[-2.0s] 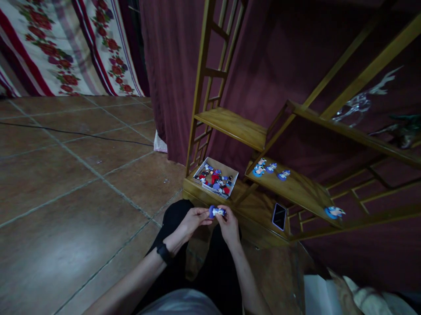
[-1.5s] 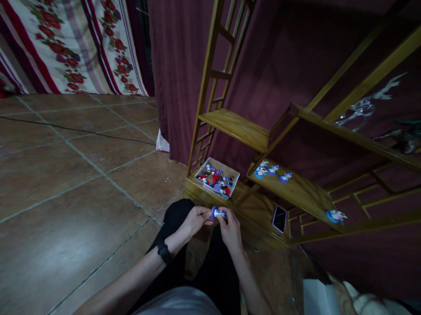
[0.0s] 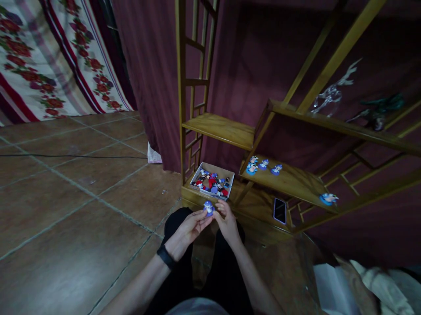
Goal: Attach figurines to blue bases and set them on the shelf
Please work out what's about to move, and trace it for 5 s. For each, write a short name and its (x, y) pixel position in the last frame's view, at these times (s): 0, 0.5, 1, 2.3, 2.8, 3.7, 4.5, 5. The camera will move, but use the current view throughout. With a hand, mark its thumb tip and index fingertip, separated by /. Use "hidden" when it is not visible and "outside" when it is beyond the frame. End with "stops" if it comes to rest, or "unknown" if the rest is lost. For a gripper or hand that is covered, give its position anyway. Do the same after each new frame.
purple and white figurine with a round base: (209, 208) (215, 216) (218, 212) (230, 217) (240, 219) (240, 216) (245, 209) (239, 208)
left hand: (209, 212)/(208, 210) (214, 219)/(213, 212) (217, 216)/(216, 207) (227, 220)/(229, 220) (239, 222)/(240, 221) (242, 218)/(242, 221) (241, 218)/(243, 217) (237, 213)/(238, 213)
right hand: (216, 213)/(218, 201) (217, 218)/(215, 211) (219, 217)/(219, 211) (233, 221)/(229, 224) (243, 221)/(238, 223) (243, 218)/(239, 217) (245, 213)/(241, 213) (240, 213)/(237, 213)

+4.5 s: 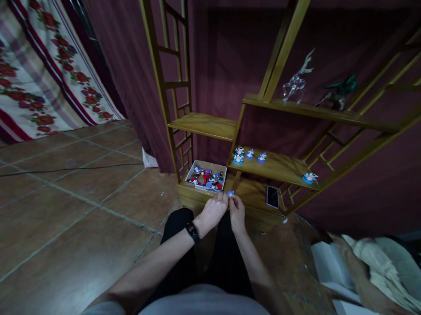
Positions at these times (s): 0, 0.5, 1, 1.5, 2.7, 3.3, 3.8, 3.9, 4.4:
purple and white figurine with a round base: (230, 194) (226, 195) (219, 194) (221, 196) (217, 201) (217, 200) (217, 196) (217, 197) (215, 192)
left hand: (226, 202)/(228, 202) (223, 199)/(225, 199) (216, 196)/(217, 194) (218, 198)/(218, 195) (218, 202)/(217, 204) (216, 200)/(216, 201) (215, 199)/(216, 198) (214, 198)/(216, 197) (214, 196)/(210, 188)
right hand: (230, 198)/(228, 199) (227, 199)/(225, 199) (223, 195)/(221, 196) (224, 196)/(222, 197) (221, 202)/(218, 205) (221, 201)/(218, 204) (221, 197)/(219, 200) (220, 197)/(219, 200) (216, 195)/(217, 189)

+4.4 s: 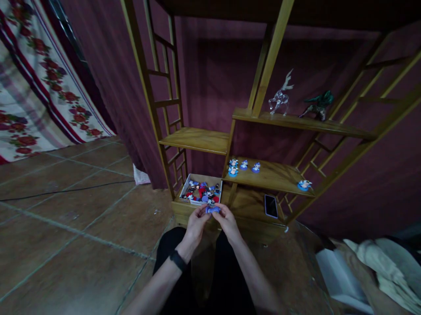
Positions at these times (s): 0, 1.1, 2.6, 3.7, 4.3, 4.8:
purple and white figurine with a round base: (212, 209) (210, 211) (214, 219) (212, 216) (208, 216) (208, 215)
left hand: (211, 214)/(207, 205) (208, 214)/(211, 212) (211, 217)/(214, 218) (209, 217)/(212, 217) (206, 218)/(208, 215) (206, 217)/(208, 214)
right hand: (214, 213)/(214, 206) (215, 213)/(213, 212) (218, 219)/(214, 218) (216, 216)/(211, 216) (211, 217)/(208, 215) (211, 215)/(208, 214)

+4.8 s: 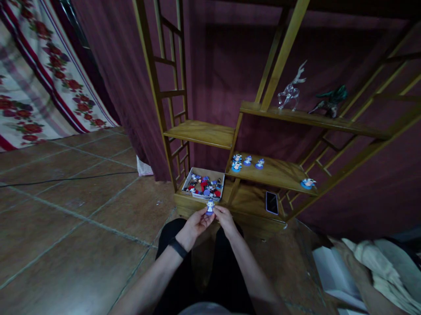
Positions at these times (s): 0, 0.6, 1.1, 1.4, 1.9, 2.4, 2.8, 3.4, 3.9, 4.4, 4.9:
purple and white figurine with a round base: (210, 207) (208, 206) (206, 205) (206, 205) (206, 206) (205, 205) (204, 205) (203, 205) (202, 205) (199, 212) (203, 208)
left hand: (208, 209)/(210, 206) (206, 207)/(208, 206) (204, 207)/(205, 205) (204, 206)/(206, 205) (204, 207)/(205, 206) (203, 209)/(198, 201) (203, 209)/(198, 199) (204, 209)/(198, 199) (201, 206)/(197, 199) (200, 206)/(201, 208) (202, 209)/(205, 208)
right hand: (213, 208)/(210, 207) (215, 212)/(209, 206) (213, 209)/(208, 205) (211, 208)/(208, 204) (210, 207)/(208, 201) (205, 210)/(206, 200) (203, 210)/(204, 200) (203, 211)/(204, 200) (203, 213)/(202, 201) (203, 212)/(201, 208) (207, 209)/(205, 208)

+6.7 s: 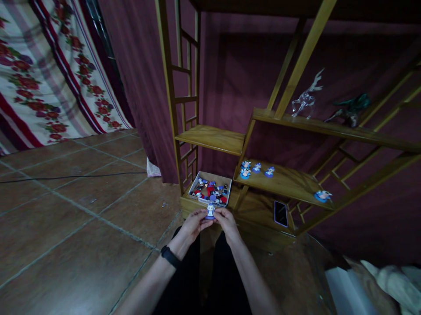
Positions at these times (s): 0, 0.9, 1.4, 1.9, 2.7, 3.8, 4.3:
purple and white figurine with a round base: (210, 211) (208, 213) (209, 212) (210, 212) (215, 214) (217, 213) (202, 206)
left hand: (209, 214)/(209, 212) (209, 215)/(209, 213) (210, 216)/(211, 212) (212, 217)/(214, 213) (210, 220)/(213, 208) (214, 219)/(213, 209) (197, 212)/(201, 208)
right hand: (214, 212)/(214, 213) (211, 217)/(212, 213) (213, 218)/(213, 213) (214, 216)/(215, 208) (216, 218)/(216, 211) (218, 216)/(216, 209) (206, 209)/(203, 205)

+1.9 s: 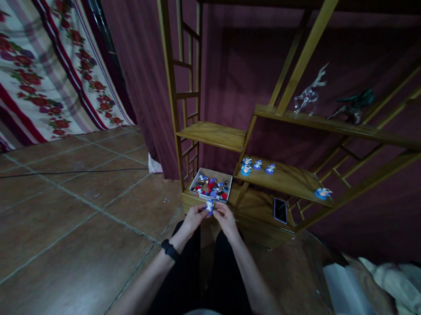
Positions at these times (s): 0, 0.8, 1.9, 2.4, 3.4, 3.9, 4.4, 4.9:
purple and white figurine with a round base: (210, 207) (215, 209) (217, 208) (203, 201) (197, 196) (194, 195) (196, 196) (206, 196)
left hand: (212, 211)/(214, 208) (210, 215)/(213, 203) (214, 214)/(213, 204) (198, 206)/(201, 202) (194, 206)/(198, 198) (192, 203)/(196, 198) (193, 204)/(195, 194) (200, 202)/(203, 194)
right hand: (214, 211)/(215, 204) (216, 213)/(215, 206) (217, 210)/(216, 204) (206, 203)/(204, 200) (205, 198)/(202, 195) (205, 198)/(202, 193) (206, 200)/(201, 198) (211, 199)/(209, 196)

